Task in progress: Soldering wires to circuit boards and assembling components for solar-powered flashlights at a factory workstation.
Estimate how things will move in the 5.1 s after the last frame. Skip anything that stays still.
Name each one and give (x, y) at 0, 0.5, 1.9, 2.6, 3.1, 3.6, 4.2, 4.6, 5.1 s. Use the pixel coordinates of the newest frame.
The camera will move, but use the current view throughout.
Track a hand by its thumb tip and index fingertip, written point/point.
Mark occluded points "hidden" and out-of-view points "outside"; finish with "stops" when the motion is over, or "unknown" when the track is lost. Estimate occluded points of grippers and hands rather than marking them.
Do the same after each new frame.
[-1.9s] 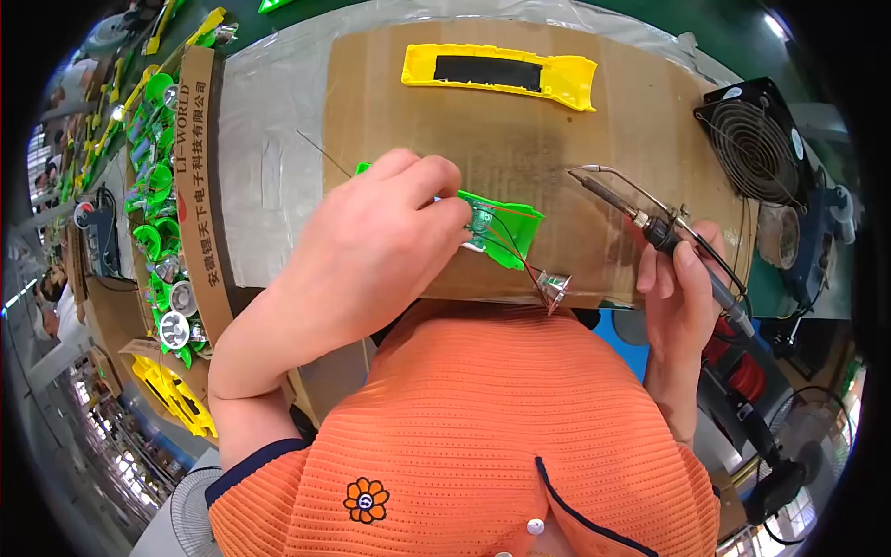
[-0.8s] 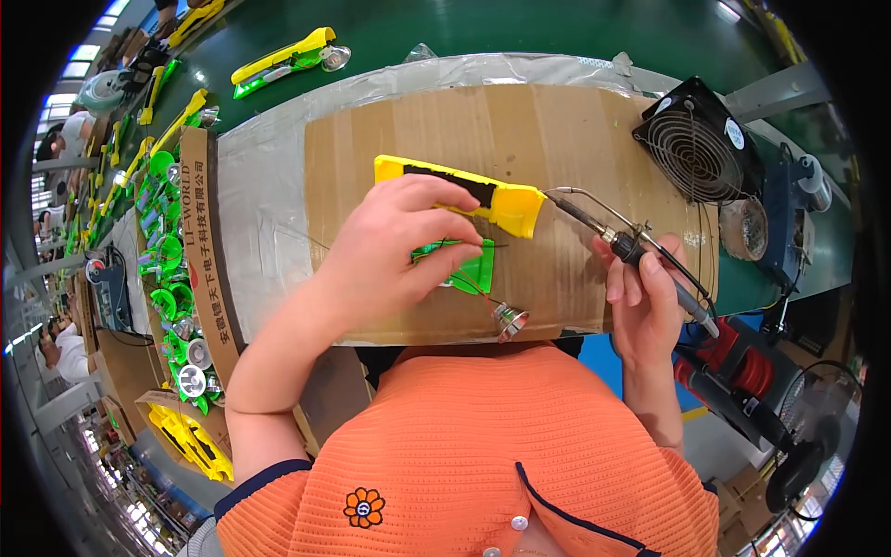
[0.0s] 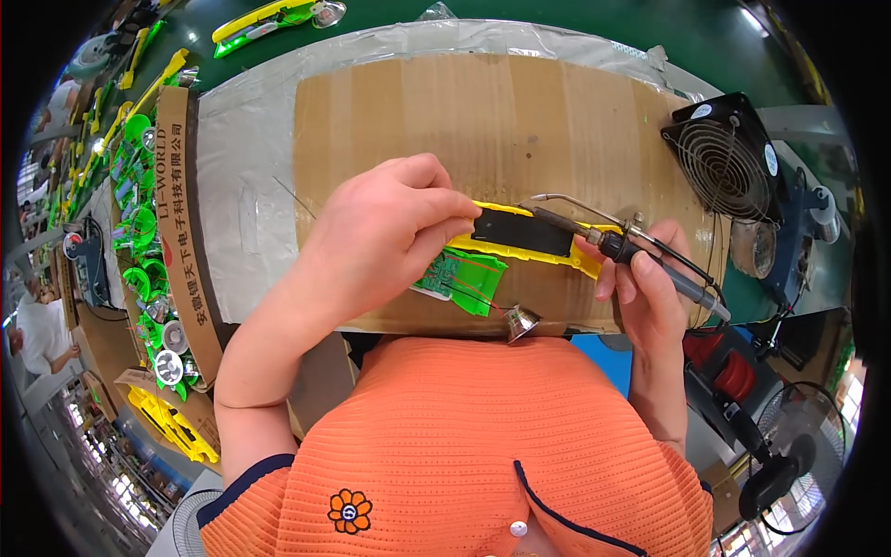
soldering iron with solder feed tube: (617, 246) (584, 256) (574, 249) (579, 248) (574, 254) (584, 251) (608, 254) (643, 241) (641, 246)
left hand: (453, 216)/(471, 203) (457, 228)/(460, 221) (459, 216)/(463, 216) (463, 217)/(459, 217) (463, 217)/(456, 218) unknown
right hand: (640, 255)/(644, 245) (601, 264)/(616, 254) (593, 253)/(605, 244) (595, 250)/(606, 246) (593, 260)/(608, 253) (602, 256)/(615, 251) (627, 260)/(639, 254) (665, 250)/(665, 250) (662, 257)/(662, 258)

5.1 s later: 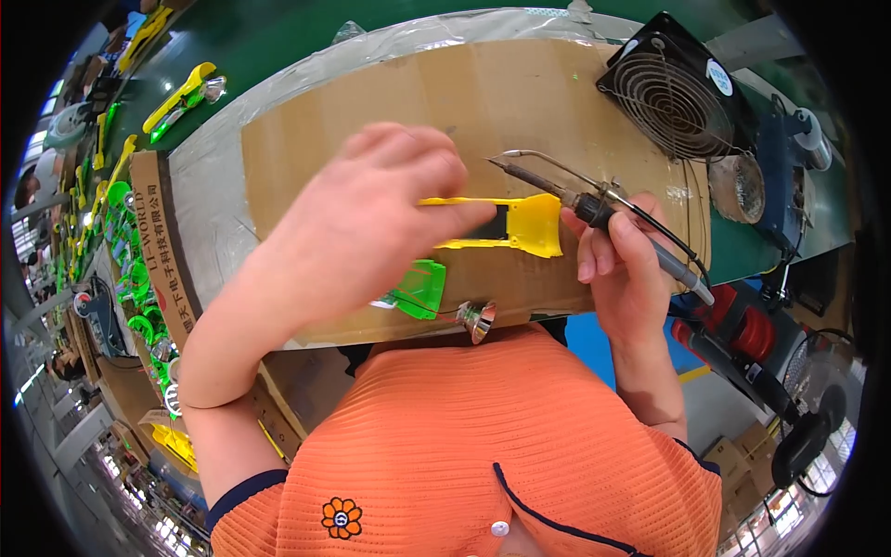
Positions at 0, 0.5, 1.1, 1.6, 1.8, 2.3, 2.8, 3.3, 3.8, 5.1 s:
soldering iron with solder feed tube: (593, 212) (581, 221) (611, 240) (557, 243) (546, 243) (537, 239) (580, 220) (538, 177) (573, 233) (522, 281)
yellow flashlight shell with solar panel: (480, 223) (468, 221) (431, 215) (452, 220) (455, 224) (463, 225) (462, 227) (426, 195) (392, 196) (392, 196)
green flashlight shell with circuit board and reflector: (400, 287) (400, 287) (400, 287) (400, 287) (400, 287) (400, 287) (400, 287) (400, 287) (400, 287) (403, 257)
left hand: (435, 223)/(469, 209) (404, 269)/(407, 255) (430, 249)/(432, 240) (429, 242)/(421, 237) (428, 240)/(420, 240) (424, 240)/(417, 242) (418, 240)/(418, 241) (396, 208)/(389, 215) (286, 246)/(274, 251) (374, 280)/(375, 270)
right hand: (618, 218)/(622, 219) (605, 227)/(605, 225) (635, 245)/(642, 232) (575, 250)/(596, 234) (564, 248)/(586, 235) (557, 246)/(578, 232) (611, 223)/(608, 233) (574, 178)/(573, 184) (599, 232)/(603, 237) (538, 286)/(557, 269)

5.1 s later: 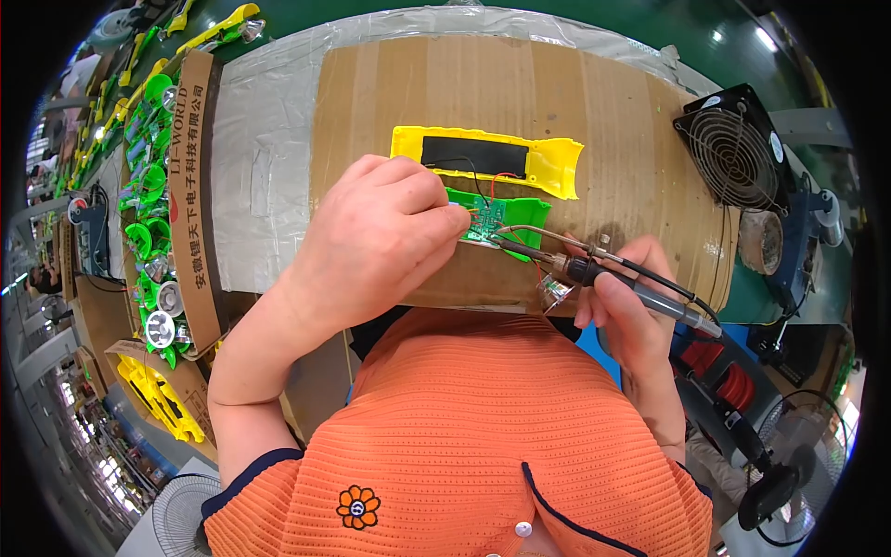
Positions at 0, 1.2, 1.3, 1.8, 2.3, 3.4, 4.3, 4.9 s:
soldering iron with solder feed tube: (585, 272) (657, 220) (664, 218) (671, 218) (651, 214) hidden (691, 189) (678, 235)
yellow flashlight shell with solar panel: (483, 157) (495, 160) (488, 162) (461, 104) outside outside stops
green flashlight shell with circuit board and reflector: (476, 220) (468, 220) (468, 220) (466, 134) outside outside stops
bunch of yellow flashlight shells: hidden hidden hidden (154, 404) (154, 404) (173, 388) (116, 354) (505, 90)
left hand: (442, 234)/(452, 223) (440, 176)/(452, 154) (435, 142)/(454, 122) (409, 149)/(423, 86) (301, 18)/outside (201, 397)/(157, 373) (160, 368)/(95, 351) (494, 113)/(513, 61)
right hand: (601, 279)/(618, 268) (675, 230)/(676, 234) (679, 228)/(681, 229) (688, 224)/(686, 231) (670, 222)/(670, 223) (699, 195)/(684, 213) (707, 204)/(688, 207) (695, 247)/(694, 250)

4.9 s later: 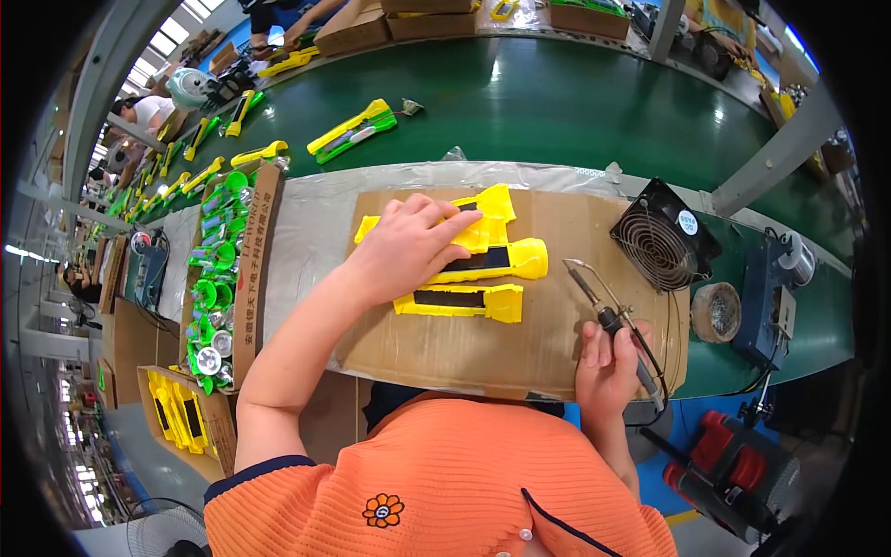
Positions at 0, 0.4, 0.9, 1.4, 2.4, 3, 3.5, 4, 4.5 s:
soldering iron with solder feed tube: (610, 322) (605, 312) (605, 306) (609, 297) (626, 295) (593, 309) (544, 306) (536, 375) (522, 368)
bunch of yellow flashlight shells: (466, 230) (434, 225) stops
yellow flashlight shell with solar panel: (471, 210) (451, 167) (428, 170) stops
yellow flashlight shell with solar panel: (480, 260) (480, 260) (465, 234) (468, 338) (427, 300) stops
green flashlight shell with circuit board and reflector: hidden hidden hidden hidden (216, 249) (199, 268) (423, 344) (435, 350) (435, 350)
left hand: (459, 247)/(472, 207) (465, 172)/(471, 155) (437, 264)/(446, 223) (431, 359)/(454, 345) (189, 263)/(196, 244) (178, 293)/(170, 269) (384, 354)/(382, 328) (416, 360)/(418, 349) (419, 357)/(421, 346)
right hand: (625, 329)/(627, 332) (618, 324)/(619, 324) (621, 315)/(621, 318) (624, 306)/(623, 316) (641, 299)/(633, 329) (606, 321)/(606, 319) (563, 315)/(562, 311) (546, 381)/(560, 362) (535, 368)/(548, 360)

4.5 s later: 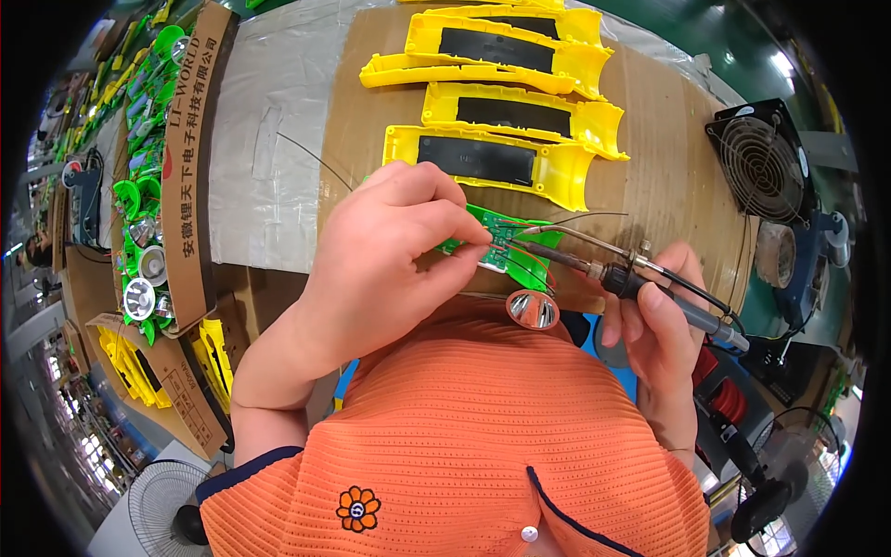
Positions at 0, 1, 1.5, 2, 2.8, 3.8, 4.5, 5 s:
soldering iron with solder feed tube: (622, 281) (607, 282) (597, 280) (596, 278) (693, 243) (640, 215) (624, 243) (618, 239)
yellow flashlight shell with solar panel: (483, 162) (483, 162) (483, 162) (483, 162) (483, 162) (532, 186) (562, 213) (560, 211)
green flashlight shell with circuit board and reflector: (491, 241) (494, 246) (502, 251) (507, 250) (495, 243) (479, 253) stops
left hand: (469, 252)/(477, 235) (457, 251)/(457, 248) (457, 249)/(453, 248) (458, 253)/(455, 248) (455, 250)/(462, 235) (448, 178)/(450, 166) (492, 185)/(500, 186) (495, 185)/(498, 186)
right hand: (649, 288)/(656, 276) (636, 284)/(647, 266) (619, 289)/(637, 273) (619, 284)/(636, 272) (716, 254)/(708, 270) (662, 224)/(666, 217) (640, 246)/(652, 242) (636, 242)/(648, 239)

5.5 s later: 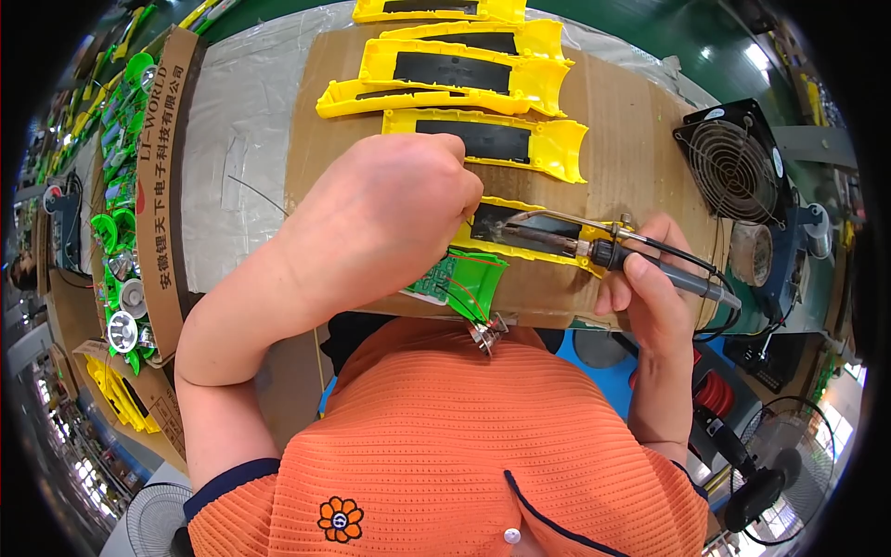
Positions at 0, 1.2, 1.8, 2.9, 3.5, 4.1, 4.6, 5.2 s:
soldering iron with solder feed tube: (610, 255) (613, 251) (614, 276) (620, 269) (632, 219) (636, 284) (602, 296) (564, 300)
yellow flashlight shell with solar panel: (529, 231) (507, 219) (513, 225) (514, 227) (499, 187) (461, 177) stops
green flashlight shell with circuit board and reflector: (441, 277) (441, 277) (441, 277) (441, 277) (441, 277) (441, 277) (436, 238) (452, 238)
left hand: (452, 207)/(452, 206) (488, 244)/(490, 235) (489, 235)/(484, 231) (488, 236)/(471, 235) (472, 199)/(462, 200) (308, 211)/(293, 209) (386, 255)/(407, 235) (413, 251)/(424, 245)
right hand: (631, 254)/(636, 247) (644, 259)/(635, 259) (631, 280)/(644, 274) (637, 277)/(652, 266) (660, 228)/(655, 246) (661, 289)/(658, 281) (623, 303)/(629, 291) (583, 307)/(601, 300)

